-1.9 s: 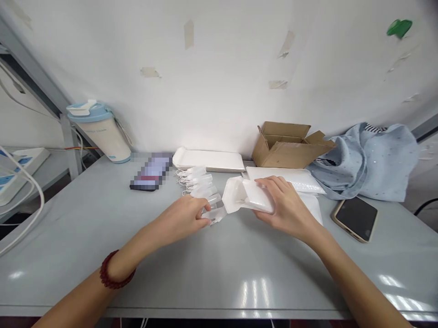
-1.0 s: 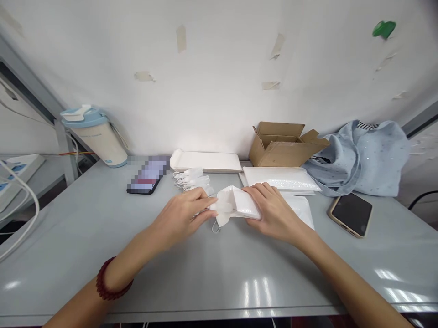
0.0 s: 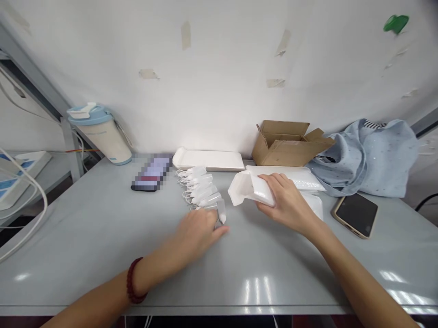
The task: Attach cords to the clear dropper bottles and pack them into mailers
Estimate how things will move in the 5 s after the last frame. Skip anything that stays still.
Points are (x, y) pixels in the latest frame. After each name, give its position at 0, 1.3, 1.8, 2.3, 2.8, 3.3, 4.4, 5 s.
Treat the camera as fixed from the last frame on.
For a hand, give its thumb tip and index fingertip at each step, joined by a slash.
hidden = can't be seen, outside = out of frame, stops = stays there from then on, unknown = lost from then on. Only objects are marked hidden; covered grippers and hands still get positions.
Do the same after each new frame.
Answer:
white bubble mailer: (277, 194) (263, 223) (263, 207) (262, 214) (269, 212) (272, 217) (305, 168) (292, 174)
left hand: (225, 224)/(214, 229) (223, 220)/(219, 237) (225, 203)/(223, 204) (219, 198)/(208, 223) (225, 208)/(233, 195) (225, 220)/(240, 214) (268, 182)/(267, 187) (261, 171)/(256, 182)
right hand: (260, 200)/(256, 181) (241, 232)/(230, 210) (251, 217)/(244, 188) (249, 216)/(233, 203) (253, 214)/(235, 201) (255, 220)/(240, 205) (267, 183)/(270, 173) (288, 180)/(276, 176)

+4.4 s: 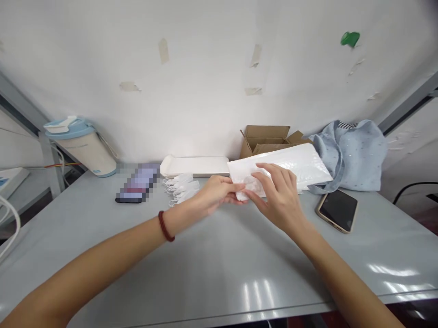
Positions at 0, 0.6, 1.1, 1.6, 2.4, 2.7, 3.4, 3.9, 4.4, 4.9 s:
white bubble mailer: (279, 171) (274, 176) stops
white bubble mailer: (196, 165) (196, 165) (195, 164) (195, 162) (212, 173) (212, 178) (236, 233) (241, 221) (247, 216) (248, 215)
left hand: (249, 186)/(249, 191) (246, 175)/(242, 186) (208, 175)/(209, 172) (204, 169)/(207, 174) (208, 185)/(209, 185) (169, 170)/(174, 165) (205, 237)/(211, 237) (203, 218)/(195, 236) (187, 208)/(185, 206) (191, 211)/(189, 206)
right hand: (249, 187)/(251, 177) (273, 182)/(261, 178) (263, 187)/(258, 176) (244, 190)/(250, 173) (253, 188)/(242, 185) (251, 193)/(241, 191) (223, 253)/(207, 212) (234, 225)/(222, 202) (237, 220)/(226, 197) (237, 220)/(227, 197)

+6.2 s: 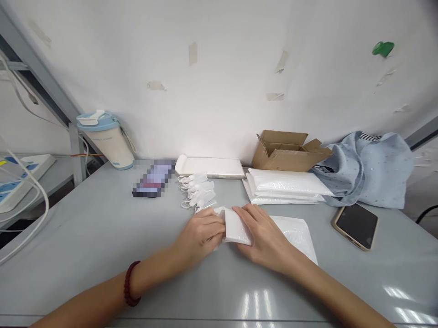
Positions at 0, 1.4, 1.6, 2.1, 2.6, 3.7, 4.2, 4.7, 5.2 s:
white bubble mailer: (267, 233) (268, 224) (266, 225) (268, 223) (269, 234) (266, 229) (267, 226) (266, 227) (265, 234)
clear dropper bottle with cord: hidden (203, 193) (208, 200) (218, 211) hidden hidden hidden hidden hidden
clear dropper bottle with cord: hidden hidden hidden hidden (199, 180) (203, 183) (215, 198) (222, 217) hidden
left hand: (224, 226)/(225, 241) (200, 198)/(199, 177) (206, 206)/(208, 190) (215, 208)/(216, 209) (221, 231)/(218, 246) (188, 179)/(188, 182) (204, 202)/(204, 208) (211, 215)/(212, 221) (218, 226)/(221, 241)
right hand: (242, 238)/(231, 212) (249, 227)/(239, 204) (248, 229)/(239, 205) (251, 226)/(240, 206) (243, 237)/(230, 216) (249, 233)/(235, 210) (250, 227)/(240, 205) (248, 230)/(239, 205) (244, 236)/(232, 211)

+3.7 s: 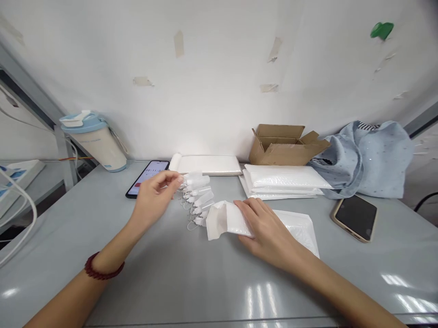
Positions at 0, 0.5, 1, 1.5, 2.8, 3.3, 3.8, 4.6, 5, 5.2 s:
white bubble mailer: (264, 226) (265, 222) (264, 224) (262, 231) (251, 238) (246, 224) (253, 223) (271, 229) (273, 235) (270, 238)
clear dropper bottle with cord: (197, 182) (209, 198) (217, 217) hidden hidden hidden hidden hidden hidden hidden
left hand: (181, 178)/(182, 181) (198, 202)/(198, 209) (205, 215)/(208, 221) (214, 226)/(217, 241) (220, 236)/(211, 243) (213, 211)/(206, 231) (210, 202)/(220, 207) (213, 222)/(225, 222) (219, 230)/(236, 221) (223, 237)/(240, 227)
right hand: (247, 231)/(232, 208) (247, 225)/(237, 203) (246, 227)/(235, 203) (241, 234)/(228, 209) (239, 248)/(222, 220) (239, 233)/(223, 218) (237, 233)/(223, 219) (241, 234)/(227, 226) (245, 242)/(234, 236) (244, 243)/(233, 241)

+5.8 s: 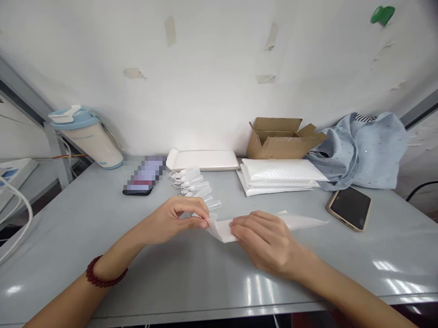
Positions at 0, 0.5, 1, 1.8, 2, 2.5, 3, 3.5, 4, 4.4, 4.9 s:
white bubble mailer: (264, 226) (253, 230) (267, 220) (291, 214) (292, 210) (299, 210) (300, 211) (301, 206) stops
white bubble mailer: (203, 159) (203, 159) (203, 159) (203, 159) (203, 159) (203, 159) (203, 158) (203, 154) (206, 180) (203, 207) (221, 199)
left hand: (210, 222)/(210, 231) (223, 229)/(219, 235) (212, 219)/(216, 213) (250, 228)/(253, 232) (258, 226)/(260, 229) (254, 218)/(257, 235) (212, 165)/(213, 163) (207, 158)/(211, 164) (202, 193)/(211, 183) (222, 232)/(233, 224) (181, 186)/(187, 182)
right hand: (244, 230)/(233, 237) (241, 246)/(232, 255) (255, 227)/(244, 234) (246, 217)/(242, 220) (253, 218)/(249, 217) (258, 205)/(255, 209) (254, 207)/(257, 208) (252, 208)/(255, 207) (251, 203)/(246, 186) (242, 220)/(234, 203) (253, 209)/(238, 191)

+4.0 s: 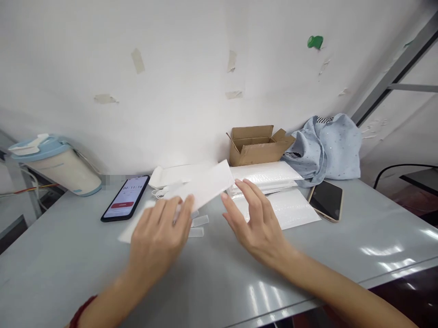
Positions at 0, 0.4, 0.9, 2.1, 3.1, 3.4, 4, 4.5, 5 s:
white bubble mailer: (181, 199) (180, 226) (198, 216) (243, 222) (245, 222) (242, 230) (241, 232) (238, 230) (237, 236)
clear dropper bottle with cord: hidden hidden hidden (186, 210) (185, 206) (197, 229) (192, 228) (198, 229) hidden
left hand: (182, 211)/(190, 199) (207, 248)/(217, 237) (161, 206)/(169, 201) (174, 224)/(175, 228) (171, 226)/(171, 228) (182, 237)/(179, 243) (190, 231)/(184, 237) (195, 232)/(204, 219) (199, 235)/(207, 245)
right hand: (231, 213)/(221, 198) (226, 232)/(217, 215) (235, 219)/(220, 203) (236, 224)/(224, 207) (237, 226)/(224, 209) (232, 232)/(219, 215) (233, 233)/(219, 216) (231, 233)/(218, 213) (228, 237)/(213, 218)

